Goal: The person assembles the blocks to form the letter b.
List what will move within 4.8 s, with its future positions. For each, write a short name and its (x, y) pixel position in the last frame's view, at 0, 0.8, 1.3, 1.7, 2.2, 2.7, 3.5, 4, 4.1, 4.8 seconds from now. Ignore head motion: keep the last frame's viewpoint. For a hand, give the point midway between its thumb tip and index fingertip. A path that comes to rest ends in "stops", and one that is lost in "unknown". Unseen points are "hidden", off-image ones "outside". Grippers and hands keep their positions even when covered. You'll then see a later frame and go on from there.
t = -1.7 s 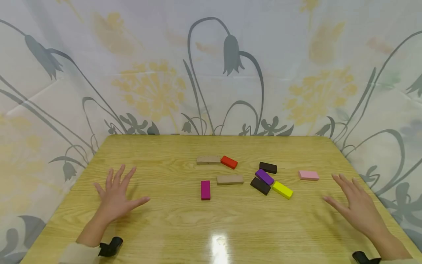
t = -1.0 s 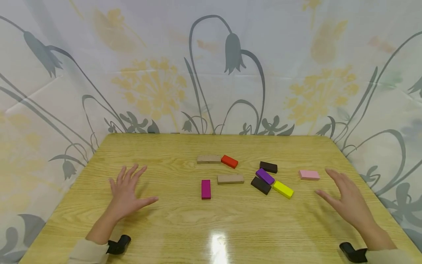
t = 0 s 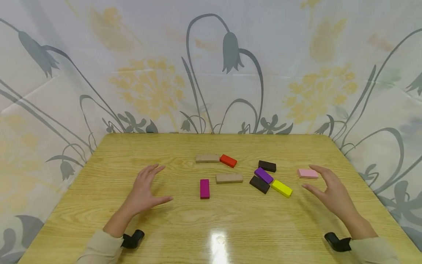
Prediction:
left hand: (171, 182) (185, 185) (190, 185) (195, 186) (199, 186) (203, 188) (207, 189) stops
right hand: (307, 175) (291, 175) (284, 175) (279, 175) (273, 174) (269, 175) (268, 174) (264, 176) stops

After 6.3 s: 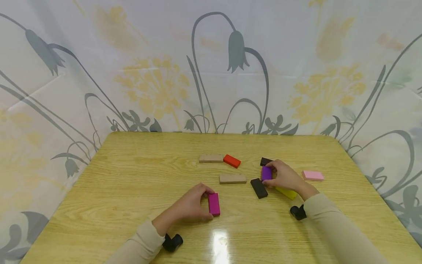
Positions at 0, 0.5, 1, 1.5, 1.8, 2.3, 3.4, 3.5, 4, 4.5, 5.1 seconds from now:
magenta block: (214, 205) (217, 214) (220, 222) (221, 226) stops
purple block: (266, 174) (264, 171) (256, 175) (243, 181) (237, 185) (229, 190) (223, 199) stops
left hand: (216, 205) (218, 214) (222, 222) (223, 226) (223, 226) (222, 225) (220, 225) (221, 225) (221, 217) stops
right hand: (266, 174) (262, 172) (255, 175) (243, 182) (236, 186) (228, 190) (223, 199) stops

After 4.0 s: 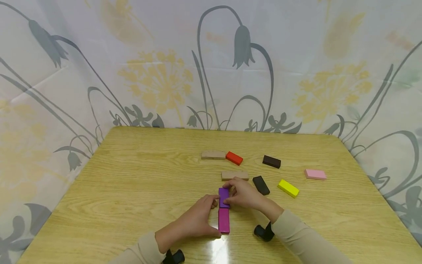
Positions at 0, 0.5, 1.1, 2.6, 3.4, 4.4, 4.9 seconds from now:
right hand: (225, 194) (224, 195) (225, 195) (236, 172) (233, 175) (233, 174) (229, 172)

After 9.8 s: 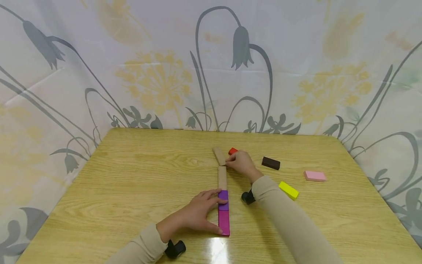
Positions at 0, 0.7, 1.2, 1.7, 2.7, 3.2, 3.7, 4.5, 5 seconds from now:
black block: hidden hidden (260, 188) (260, 188) (260, 188) (260, 187) (260, 186) (250, 180) (242, 181)
right hand: (227, 163) (228, 165) (233, 159) (243, 164) (255, 179) (258, 186) (259, 187) (251, 179) (243, 181)

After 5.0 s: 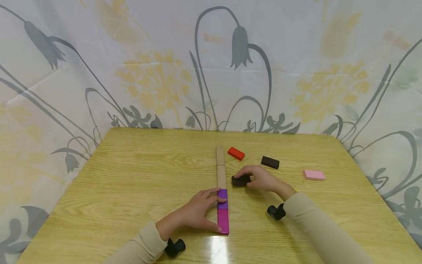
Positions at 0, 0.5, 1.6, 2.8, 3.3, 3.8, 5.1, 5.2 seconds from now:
black block: (270, 162) (270, 162) (270, 162) (270, 162) (270, 162) (270, 162) (263, 165) (262, 166)
right hand: (243, 180) (238, 182) (241, 173) (265, 161) (270, 162) (270, 164) (264, 166) (264, 167)

